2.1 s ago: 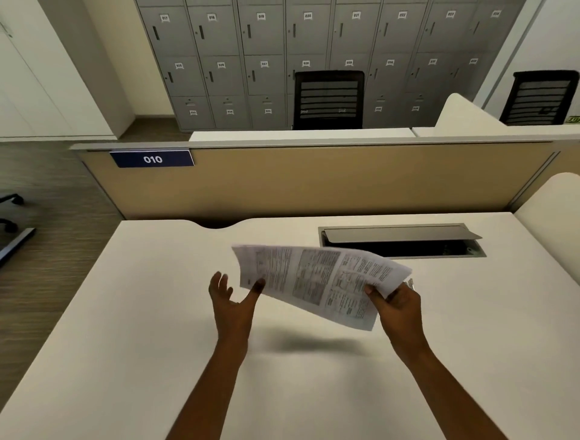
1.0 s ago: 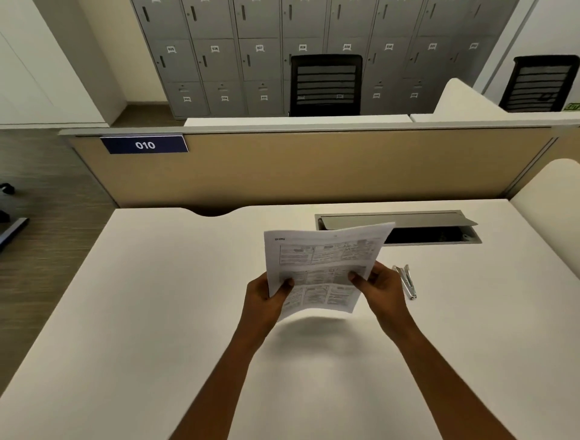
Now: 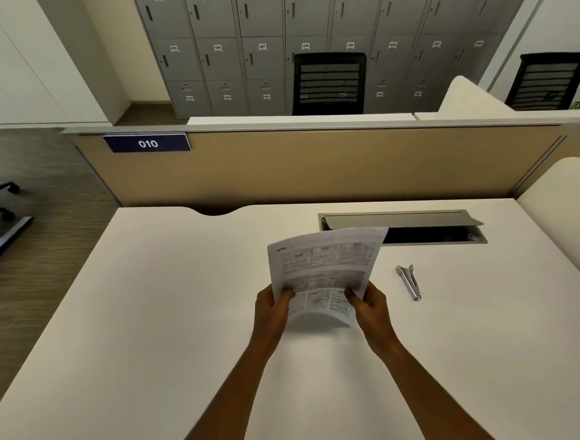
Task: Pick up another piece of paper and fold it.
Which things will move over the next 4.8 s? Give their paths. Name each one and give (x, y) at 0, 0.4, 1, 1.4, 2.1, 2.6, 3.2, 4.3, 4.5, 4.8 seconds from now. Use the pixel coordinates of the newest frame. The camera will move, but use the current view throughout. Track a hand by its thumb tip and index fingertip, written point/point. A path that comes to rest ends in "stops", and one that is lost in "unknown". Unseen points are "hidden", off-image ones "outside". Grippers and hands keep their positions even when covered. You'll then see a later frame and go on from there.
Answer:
stack of printed paper sheets: (324, 277) (325, 277) (310, 257) (324, 270) (330, 290) (332, 268) (322, 279) (326, 292) (326, 289) (327, 283)
left hand: (291, 290)/(300, 280) (290, 291)/(300, 278) (285, 284)/(286, 271) (272, 239)/(211, 207) (332, 270)/(332, 262) (297, 253)/(304, 243) (280, 275)/(285, 261) (299, 290)/(296, 274) (297, 289)/(298, 279) (303, 266)/(305, 259)
right hand: (347, 290)/(345, 275) (347, 292)/(345, 276) (350, 274)/(349, 268) (365, 258)/(363, 257) (347, 272)/(346, 254) (373, 282)/(385, 251) (360, 268)/(359, 253) (352, 292)/(355, 274) (353, 292)/(353, 276) (350, 293)/(354, 279)

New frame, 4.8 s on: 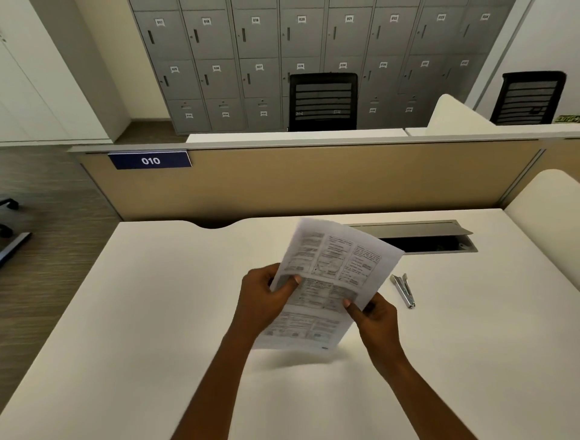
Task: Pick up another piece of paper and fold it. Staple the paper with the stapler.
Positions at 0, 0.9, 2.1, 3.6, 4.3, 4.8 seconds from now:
stack of printed paper sheets: (322, 291) (294, 308) (297, 304) (292, 306) (287, 313) (284, 315)
small silver stapler: (403, 291) (403, 291) (403, 291) (394, 304) (386, 300) (374, 304)
left hand: (299, 274)/(301, 268) (313, 276)/(318, 267) (324, 281)/(325, 280) (318, 280)/(319, 281) (317, 285)/(317, 287) (314, 289)/(316, 288)
right hand: (344, 301)/(348, 287) (361, 279)/(358, 270) (395, 259)/(394, 260) (391, 285)/(381, 274) (379, 298)/(371, 285) (353, 304)/(352, 285)

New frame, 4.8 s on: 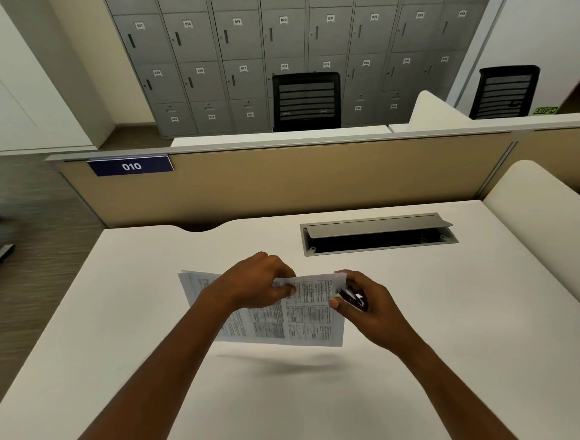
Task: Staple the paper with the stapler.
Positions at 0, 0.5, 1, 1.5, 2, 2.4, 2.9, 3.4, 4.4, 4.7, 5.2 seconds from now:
stack of printed paper sheets: (266, 313) (265, 313) (261, 315) (261, 315) (260, 312) (262, 310) (265, 310) (292, 291) (296, 284) stops
small silver stapler: (353, 298) (351, 282) (345, 278) (344, 279) (343, 279) (343, 276) (353, 255) (383, 296) (369, 285) (370, 284) hidden
left hand: (295, 286)/(297, 285) (291, 285)/(296, 282) (290, 286)/(294, 280) (291, 287)/(293, 282) (290, 285)/(294, 282) (291, 283)/(294, 279) (289, 282)/(293, 280) (284, 261)/(292, 260) (270, 259)/(277, 254) (273, 259)/(279, 254) (269, 259)/(275, 252)
right hand: (333, 298)/(331, 281) (330, 296)/(327, 283) (327, 292)/(324, 288) (329, 294)/(324, 290) (330, 295)/(323, 290) (326, 287)/(326, 286) (343, 265)/(339, 253) (368, 260)/(362, 274) (365, 281)/(372, 292) (359, 285)/(373, 284) (353, 248)/(333, 249)

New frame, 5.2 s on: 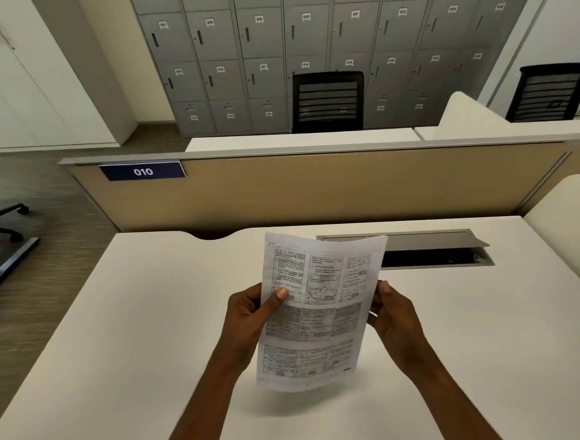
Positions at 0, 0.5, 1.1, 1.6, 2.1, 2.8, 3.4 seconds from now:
stack of printed paper sheets: (315, 318) (331, 315) (341, 315) (343, 333) stops
left hand: (282, 288)/(289, 278) (290, 308)/(295, 295) (306, 323)/(306, 317) (309, 338)/(304, 333) (314, 342)/(300, 319) stops
right hand: (380, 280)/(355, 277) (374, 291)/(369, 286) (372, 308)/(371, 303) (368, 331)/(374, 315) (364, 334)/(379, 322) (366, 328)/(379, 320) (397, 323)/(403, 331)

